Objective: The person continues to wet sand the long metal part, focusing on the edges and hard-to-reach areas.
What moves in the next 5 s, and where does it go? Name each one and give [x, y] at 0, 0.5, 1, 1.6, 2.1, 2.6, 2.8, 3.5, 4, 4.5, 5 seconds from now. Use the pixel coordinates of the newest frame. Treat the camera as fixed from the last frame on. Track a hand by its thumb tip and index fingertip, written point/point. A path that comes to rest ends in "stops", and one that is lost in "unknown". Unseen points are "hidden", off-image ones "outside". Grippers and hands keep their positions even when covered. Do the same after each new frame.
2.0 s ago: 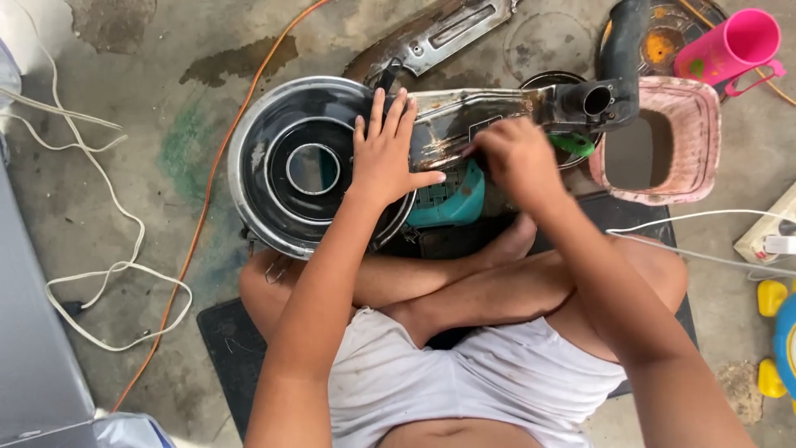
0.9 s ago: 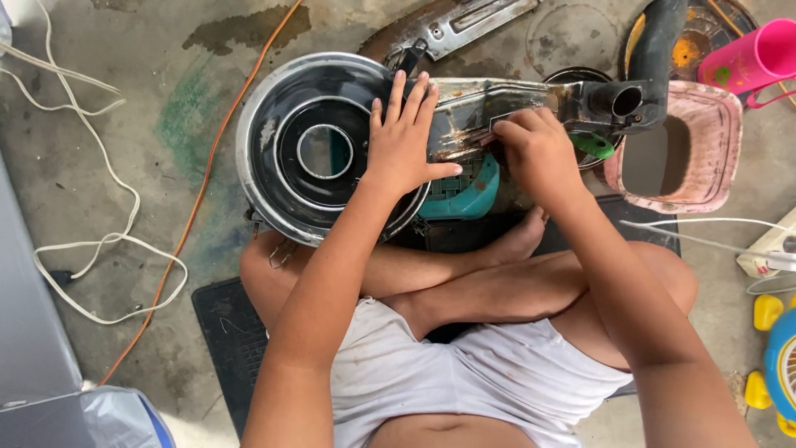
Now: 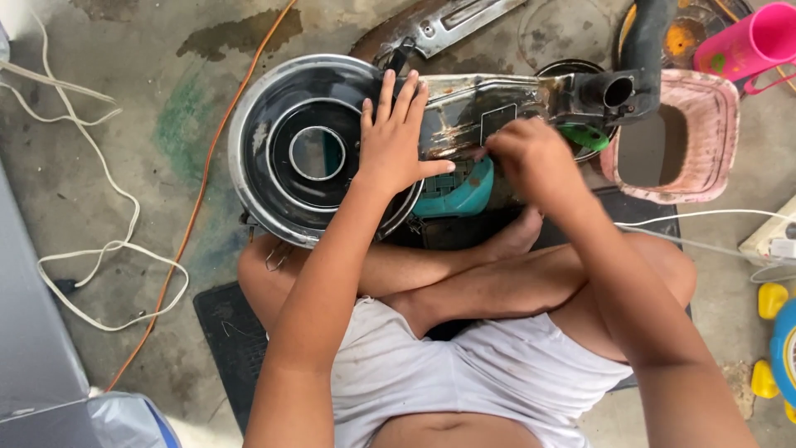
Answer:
folded reddish-brown sandpaper: [481, 153] [499, 126] [472, 134] [489, 138] [495, 149] [518, 161] [507, 166] [492, 169] [484, 174] [471, 153] [481, 153]
left hand: [453, 167]/[422, 86] [451, 167]/[422, 86] [452, 168]/[422, 85] [453, 168]/[423, 88] [452, 167]/[420, 86] [452, 166]/[421, 83] [470, 154]/[453, 110] [482, 171]/[478, 165] [502, 171]/[496, 160] [477, 161]/[472, 165] [489, 152]/[485, 143]
right hand: [503, 148]/[487, 147] [523, 123]/[496, 124] [490, 129]/[470, 134] [507, 133]/[499, 135] [517, 146]/[499, 140] [518, 160]/[526, 171] [508, 164]/[506, 161] [491, 171]/[492, 178] [493, 173]/[492, 170] [508, 158]/[517, 145] [507, 144]/[503, 142]

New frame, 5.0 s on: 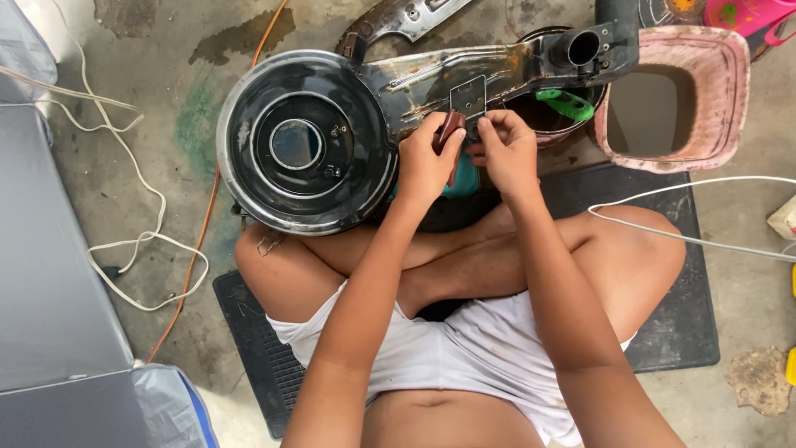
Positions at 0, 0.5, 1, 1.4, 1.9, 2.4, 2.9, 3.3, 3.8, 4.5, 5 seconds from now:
black metal air cleaner housing with long snout: [393, 105] [392, 107] [390, 106] [392, 105] [390, 104] [392, 114] [391, 122] [389, 137] [392, 145] [402, 148] [401, 142]
left hand: [456, 129]/[454, 121] [457, 131]/[460, 118] [456, 137]/[457, 128] [456, 128]/[464, 123] [458, 124]/[462, 125] [457, 125]/[464, 119] [458, 128]/[465, 121] [455, 126]/[448, 151] [457, 130]/[454, 150] [456, 132]/[449, 146] [457, 135]/[456, 132]
right hand: [483, 120]/[480, 119] [479, 126]/[479, 124] [477, 129]/[478, 132] [487, 124]/[481, 128] [479, 129]/[478, 139] [472, 128]/[467, 135] [477, 146]/[483, 148] [469, 141]/[472, 143] [478, 150]/[472, 153] [491, 138]/[493, 148] [485, 133]/[487, 160]

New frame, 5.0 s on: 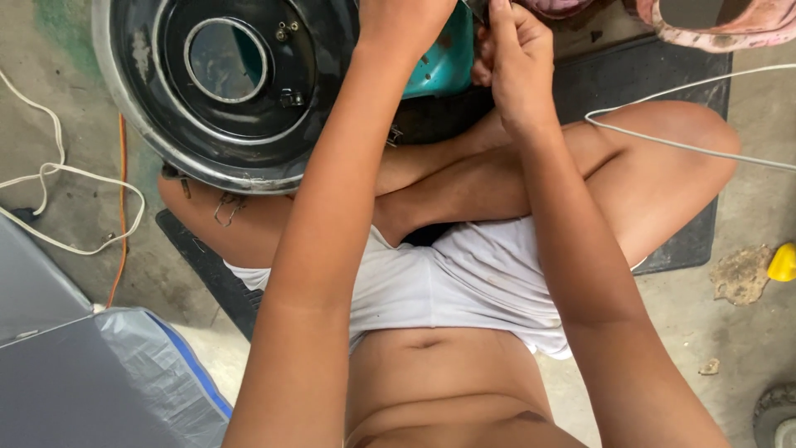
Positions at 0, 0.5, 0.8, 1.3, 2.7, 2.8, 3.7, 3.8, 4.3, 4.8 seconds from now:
black metal air cleaner housing with long snout: [373, 17] [377, 16] outside outside outside outside outside outside outside outside
right hand: outside/[499, 42] [497, 21]/[495, 46] [489, 24]/[481, 48] [505, 6]/[500, 40] [506, 13]/[501, 36] [522, 1]/[493, 32] [503, 10]/[487, 31] [503, 11]/[487, 33] [496, 13]/[495, 38] [490, 17]/[510, 39]

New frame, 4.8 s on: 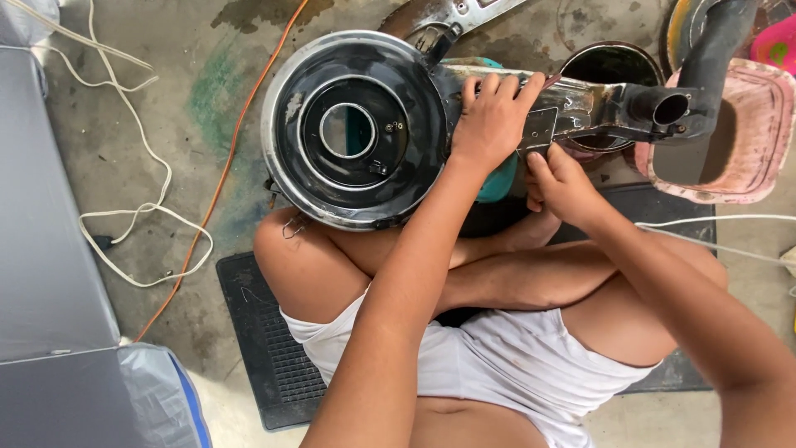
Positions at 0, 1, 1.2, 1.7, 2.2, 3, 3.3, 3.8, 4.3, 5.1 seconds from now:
folded reddish-brown sandpaper: [549, 82] [548, 64] [548, 70] [540, 63] [540, 65] [538, 79] [538, 70] [543, 64] [541, 65] [537, 70]
left hand: [509, 101]/[537, 78] [521, 85]/[535, 61] [531, 87]/[532, 64] [507, 87]/[524, 61] [519, 82]/[523, 65] [547, 95]/[533, 62] [535, 81]/[530, 59] [530, 79]/[533, 60] [529, 79]/[532, 59] [527, 82]/[534, 68]
right hand: [530, 152]/[543, 168] [548, 140]/[532, 168] [548, 139]/[532, 171] [544, 135]/[544, 171] [540, 135]/[534, 156] [538, 141]/[532, 155] [534, 148]/[531, 157] [537, 157]/[536, 166] [558, 160]/[539, 158] [569, 151]/[542, 160]

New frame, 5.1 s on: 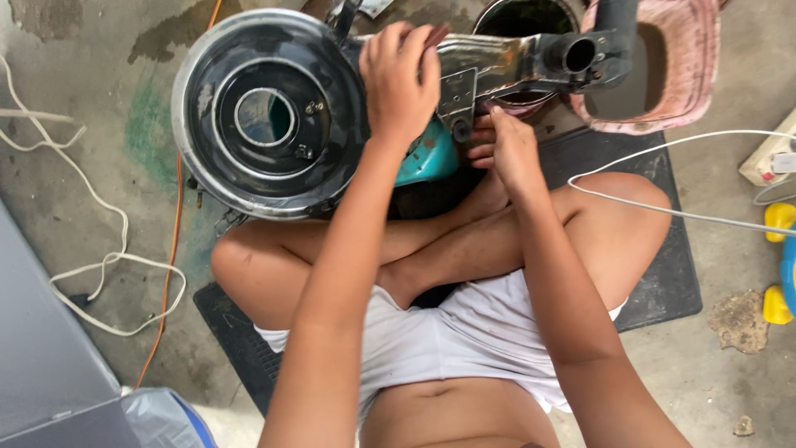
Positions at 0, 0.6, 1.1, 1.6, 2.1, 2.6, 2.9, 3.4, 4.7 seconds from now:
folded reddish-brown sandpaper: [437, 36] [434, 117] [437, 94] [435, 79] [445, 82] [460, 67] [458, 77] [459, 61] [452, 81]
left hand: [429, 50]/[434, 35] [435, 123]/[439, 121] [440, 107]/[440, 98] [435, 93]/[434, 78] [441, 94]/[444, 84] [455, 79]/[449, 72] [457, 92]/[451, 77] [456, 74]/[449, 80] [451, 90]/[448, 86]
right hand: [496, 110]/[476, 125] [621, 41]/[613, 44] [592, 83]/[610, 81] [575, 44]/[577, 36] [484, 57]/[478, 63] [469, 79]/[468, 78] [472, 79]/[470, 70] [468, 75]/[467, 69] [464, 78]/[466, 67]

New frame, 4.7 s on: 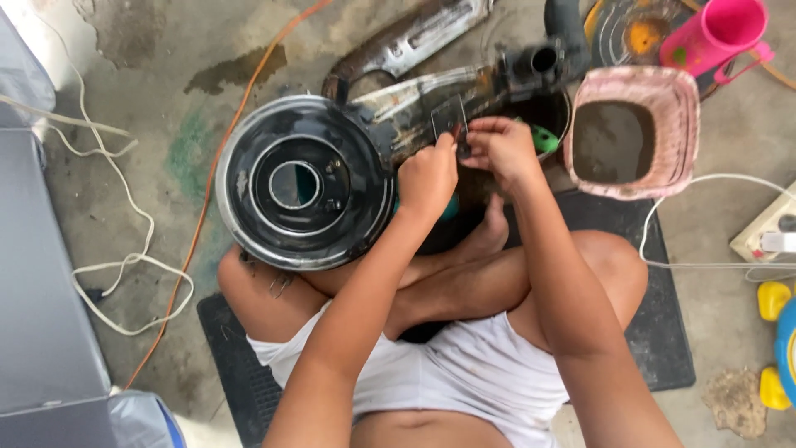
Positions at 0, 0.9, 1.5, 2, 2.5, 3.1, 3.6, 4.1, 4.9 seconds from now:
black metal air cleaner housing with long snout: [379, 139] [377, 135] [375, 130] [376, 128] [376, 129] [374, 126] stops
folded reddish-brown sandpaper: [455, 133] [454, 130] [450, 125] [449, 112] [449, 134] [454, 129] [458, 116] [448, 132] [444, 115]

